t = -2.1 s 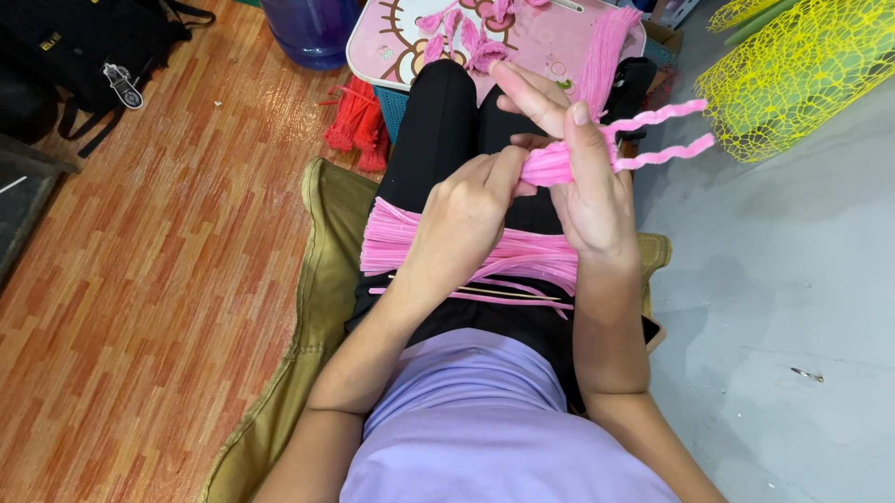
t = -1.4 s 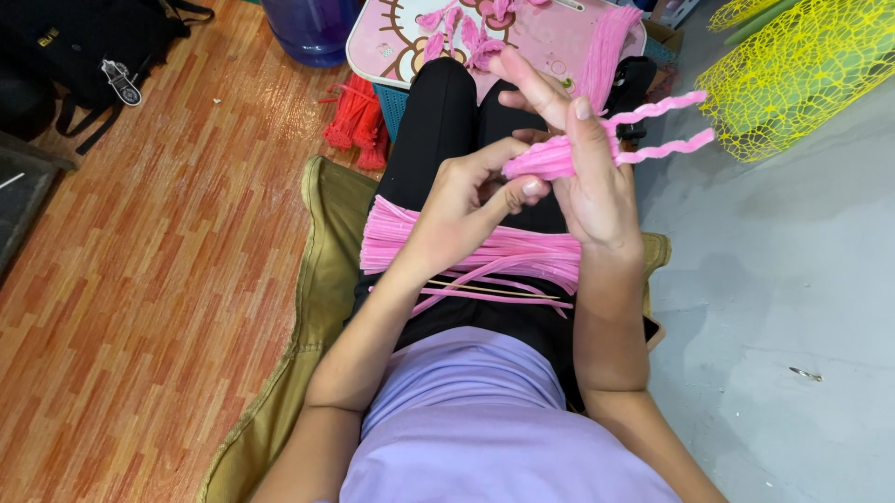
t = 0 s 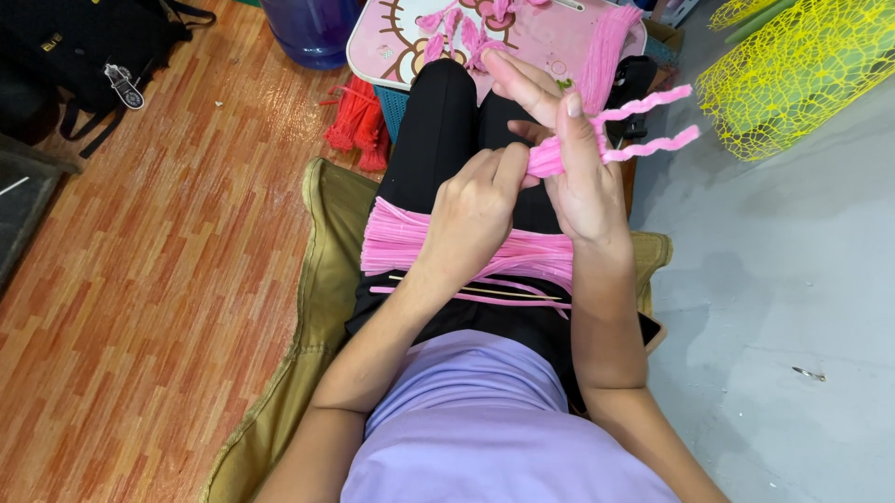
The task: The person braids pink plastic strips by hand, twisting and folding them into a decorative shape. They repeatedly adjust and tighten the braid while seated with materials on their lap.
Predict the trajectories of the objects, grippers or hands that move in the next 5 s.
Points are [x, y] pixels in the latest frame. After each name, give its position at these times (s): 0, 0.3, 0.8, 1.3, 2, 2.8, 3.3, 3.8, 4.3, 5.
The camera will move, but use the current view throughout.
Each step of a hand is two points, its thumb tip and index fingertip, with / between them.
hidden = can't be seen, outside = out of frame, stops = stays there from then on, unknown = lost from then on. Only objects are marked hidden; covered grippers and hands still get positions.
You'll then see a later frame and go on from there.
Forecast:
pink woven pipe-cleaner petal: [557, 156] [549, 156] [553, 162] [550, 174] [533, 188] [491, 179] [486, 169] [474, 166] [457, 151] [470, 156]
left hand: [518, 168]/[512, 184] [487, 169]/[509, 181] [522, 155]/[510, 183] [522, 168]/[535, 154] [538, 193]/[534, 172] [510, 174]/[514, 161] [500, 164]/[508, 166] [506, 155]/[506, 144] [494, 145]/[483, 134] [509, 157]/[503, 151]
right hand: [573, 97]/[492, 68] [569, 94]/[489, 66] [575, 119]/[497, 65] [600, 131]/[512, 66] [604, 164]/[526, 82] [549, 178]/[514, 71] [542, 166]/[502, 75] [536, 158]/[500, 95] [556, 143]/[565, 127] [577, 90]/[548, 137]

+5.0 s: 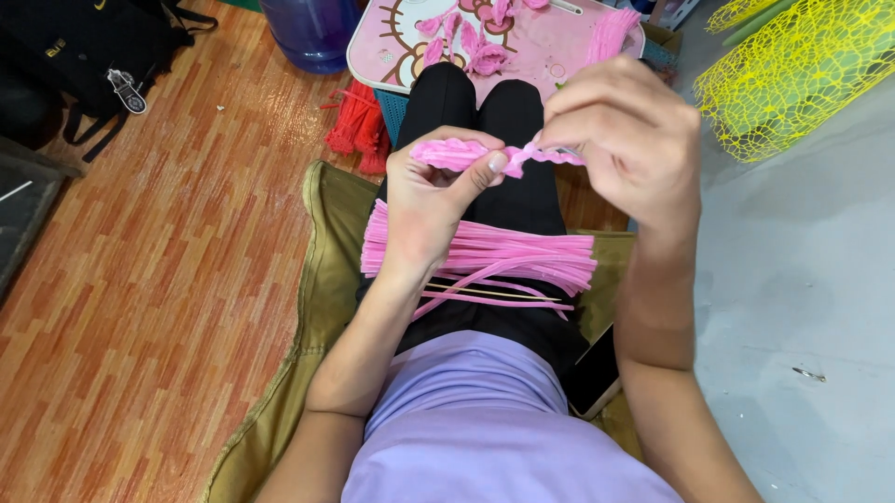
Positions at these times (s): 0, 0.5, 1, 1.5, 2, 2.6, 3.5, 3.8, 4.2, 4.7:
pink woven pipe-cleaner petal: [468, 156] [447, 151] [469, 157] [484, 171] [454, 150] [443, 132] [453, 137] [439, 138] [444, 143] [438, 135]
left hand: [507, 158]/[501, 152] [488, 145]/[477, 137] [502, 173]/[503, 158] [521, 190]/[521, 174] [500, 149]/[491, 139] [475, 128]/[476, 125] [479, 137]/[478, 126] [473, 128]/[460, 121] [476, 126]/[468, 130] [467, 120]/[467, 124]
right hand: [574, 91]/[546, 138] [482, 163]/[485, 142] [527, 124]/[545, 112] [518, 135]/[517, 133] [483, 159]/[488, 158] [487, 126]/[479, 129] [496, 127]/[496, 126] [473, 142]/[476, 143] [474, 147]/[480, 154] [476, 126]/[473, 134]

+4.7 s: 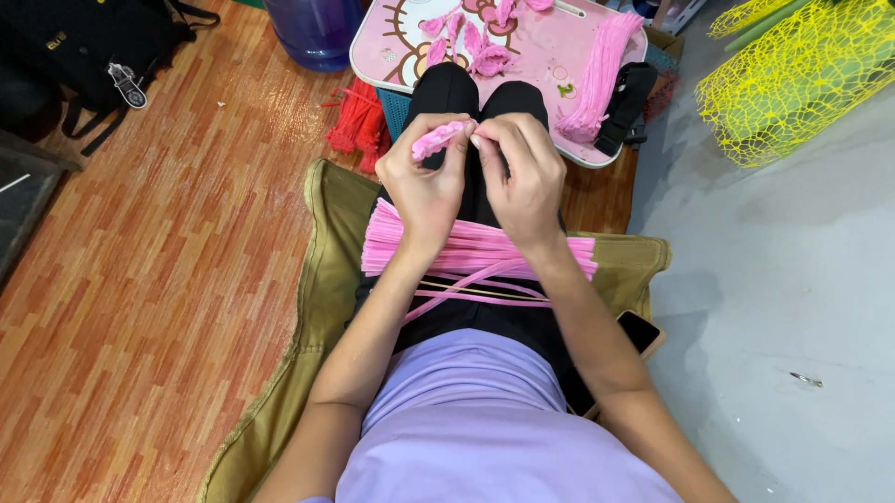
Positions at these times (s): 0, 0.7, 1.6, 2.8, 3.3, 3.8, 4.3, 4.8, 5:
pink woven pipe-cleaner petal: [442, 136] [447, 137] [435, 135] [451, 137] [452, 131] [454, 144] [450, 144] [451, 156] [449, 156]
left hand: [470, 122]/[471, 125] [487, 136]/[480, 135] [478, 125]/[472, 119] [462, 115]/[498, 130] [494, 113]/[525, 135] [495, 133]/[517, 102] [493, 137]/[490, 83] [465, 120]/[503, 126] [439, 110]/[498, 112]
right hand: [480, 127]/[477, 135] [480, 138]/[490, 121] [480, 123]/[475, 125] [480, 158]/[471, 170] [479, 158]/[466, 157] [482, 161]/[469, 163] [478, 173]/[468, 180] [468, 180]/[457, 189] [468, 184]/[457, 190]

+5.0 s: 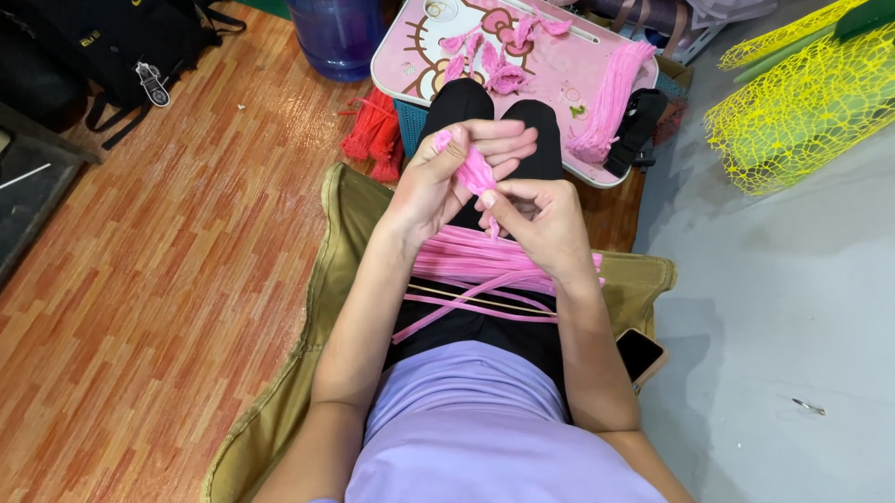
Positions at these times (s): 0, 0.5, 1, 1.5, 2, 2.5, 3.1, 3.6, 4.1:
pink woven pipe-cleaner petal: [470, 165] [443, 162] [450, 170] [467, 167] [472, 166] [483, 162] [617, 220] [518, 158] [512, 144]
left hand: [465, 121]/[520, 126] [451, 116]/[492, 114] [470, 133]/[511, 129] [479, 136]/[517, 151] [482, 136]/[514, 145] [514, 157]/[507, 116] [627, 208]/[635, 203] [509, 126]/[537, 138] [521, 137]/[526, 112]
right hand: [486, 193]/[475, 198] [458, 214]/[457, 220] [448, 204]/[436, 216] [462, 184]/[459, 221] [476, 185]/[475, 220] [486, 187]/[479, 222] [615, 235]/[592, 257] [514, 176]/[507, 216] [512, 168]/[496, 203]

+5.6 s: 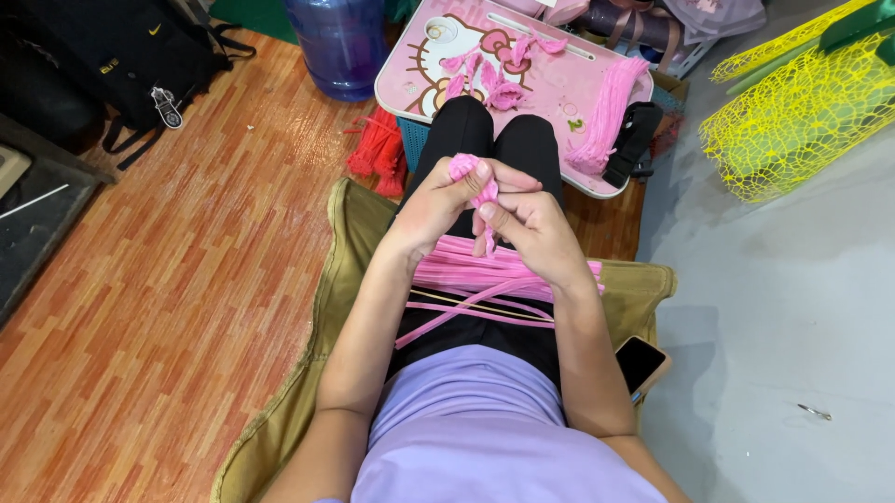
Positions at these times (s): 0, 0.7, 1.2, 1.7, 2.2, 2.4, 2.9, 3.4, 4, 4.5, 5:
pink woven pipe-cleaner petal: [477, 180] [469, 185] [467, 187] [453, 187] [478, 175] [476, 175] [492, 148] [542, 188] [541, 175] [505, 169] [489, 169]
left hand: [504, 152]/[515, 202] [505, 184]/[511, 162] [495, 163]/[481, 191] [486, 161]/[469, 190] [487, 155]/[497, 158] [476, 151]/[492, 161] [469, 135]/[478, 136] [516, 184]/[511, 196] [501, 161]/[517, 177] [510, 164]/[514, 152] [497, 160]/[491, 158]
right hand: [470, 205]/[470, 240] [468, 213]/[470, 243] [496, 191]/[480, 222] [462, 219]/[462, 239] [471, 198]/[469, 218] [466, 199]/[462, 218] [493, 178]/[486, 183] [576, 154]/[568, 143] [566, 158]/[568, 150] [529, 189]/[515, 206] [535, 196]/[540, 183]

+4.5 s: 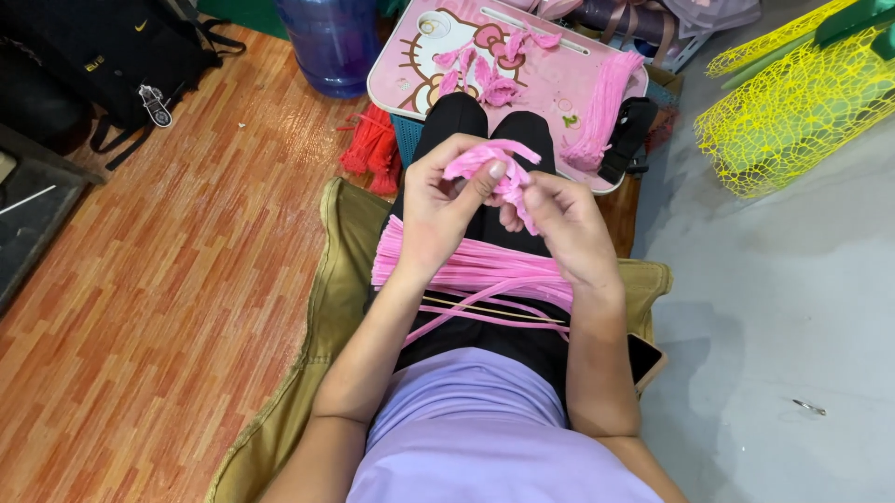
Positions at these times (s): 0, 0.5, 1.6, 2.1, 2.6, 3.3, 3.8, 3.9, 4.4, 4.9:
pink woven pipe-cleaner petal: [498, 168] [481, 168] [489, 193] [498, 194] [486, 200] [452, 183] [451, 172] [432, 164] [450, 175] [478, 160]
left hand: [503, 162]/[507, 151] [489, 160]/[483, 158] [495, 178]/[490, 188] [499, 184]/[493, 193] [535, 212]/[534, 156] [477, 162]/[500, 175] [473, 145]/[490, 151] [458, 137]/[480, 146] [471, 146]/[478, 139] [460, 144]/[464, 133]
right hand: [522, 188]/[508, 205] [529, 195]/[534, 182] [536, 196]/[538, 204] [536, 178]/[537, 198] [526, 192]/[535, 208] [527, 171]/[543, 214] [533, 187]/[557, 241] [520, 215]/[542, 262] [498, 222]/[485, 166] [498, 179]/[508, 156]

